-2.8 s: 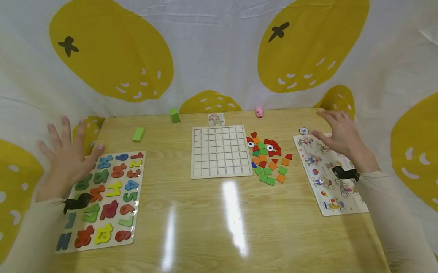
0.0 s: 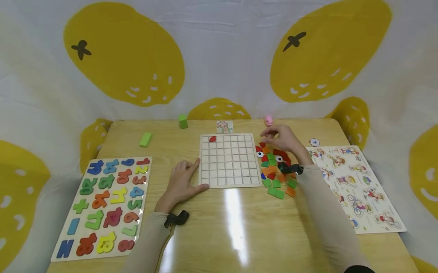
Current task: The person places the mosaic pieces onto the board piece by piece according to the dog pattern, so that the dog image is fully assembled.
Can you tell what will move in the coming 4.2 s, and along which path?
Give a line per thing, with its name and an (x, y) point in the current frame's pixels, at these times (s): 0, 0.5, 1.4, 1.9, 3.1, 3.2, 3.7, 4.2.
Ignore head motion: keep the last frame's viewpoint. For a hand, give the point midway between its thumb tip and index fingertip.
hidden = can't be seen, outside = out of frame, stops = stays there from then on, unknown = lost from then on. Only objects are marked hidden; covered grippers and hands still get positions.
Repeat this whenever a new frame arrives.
orange square tile: (266, 150) (266, 150) (220, 138) stops
red quarter-circle tile: (263, 145) (263, 145) (263, 145) (263, 145) (252, 129) (245, 127) (225, 136) (227, 138)
right hand: (261, 138) (268, 151) (218, 138) (221, 136) (250, 130) (243, 128) (223, 135) (225, 137)

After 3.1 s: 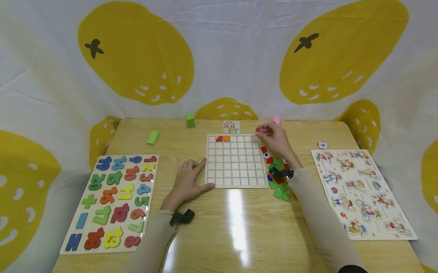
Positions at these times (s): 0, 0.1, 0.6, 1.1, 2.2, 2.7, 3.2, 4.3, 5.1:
red quarter-circle tile: (259, 130) (253, 128) (232, 136) (233, 138) (233, 138) (233, 138) (233, 138) hidden hidden
red quarter-circle tile: (264, 149) (264, 149) (264, 149) hidden (263, 147) (264, 141) (237, 134) (215, 140) (211, 144)
right hand: (257, 131) (250, 129) (230, 136) (232, 137) (260, 144) (264, 139) (236, 134) (212, 141) (210, 143)

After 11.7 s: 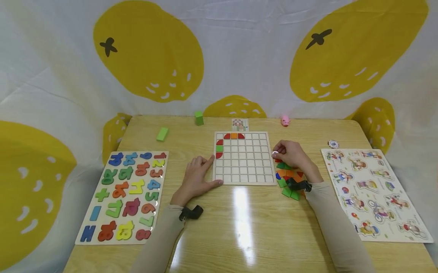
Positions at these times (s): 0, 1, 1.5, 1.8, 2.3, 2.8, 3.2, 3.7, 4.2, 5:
round white eye tile: (275, 155) (232, 138) (226, 141) stops
round white eye tile: (295, 159) (295, 159) (295, 159) (295, 159) (295, 159) (295, 159) (294, 158) (286, 147) (252, 137) (241, 142)
right hand: (274, 154) (234, 136) (226, 139) (225, 141) (230, 141) (290, 148) (295, 158) (285, 147) (253, 137) (242, 141)

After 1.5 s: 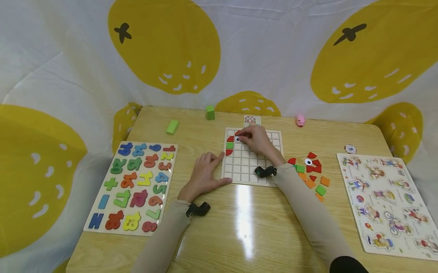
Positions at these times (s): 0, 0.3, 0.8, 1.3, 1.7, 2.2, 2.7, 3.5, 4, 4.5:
round white eye tile: (309, 162) (309, 162) (309, 162) (309, 162) (308, 161) (300, 149) (265, 136) (253, 140) stops
right hand: (237, 137) (237, 139) (241, 139) (305, 150) (308, 161) (300, 148) (266, 137) (254, 139) (263, 136) (295, 160)

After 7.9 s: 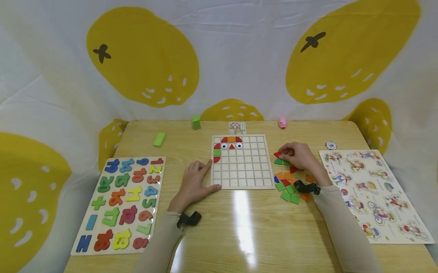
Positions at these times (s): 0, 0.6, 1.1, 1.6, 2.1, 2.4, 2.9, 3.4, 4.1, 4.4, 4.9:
red quarter-circle tile: (277, 155) (273, 153) (258, 143) (238, 152) stops
red quarter-circle tile: (295, 154) (295, 154) (295, 154) (295, 154) (295, 154) (295, 154) (294, 154) (294, 153) (240, 159) stops
right hand: (281, 155) (273, 156) (258, 145) (238, 154) (238, 153) (239, 153) (288, 149) (296, 153) (241, 158) (241, 158) (267, 154)

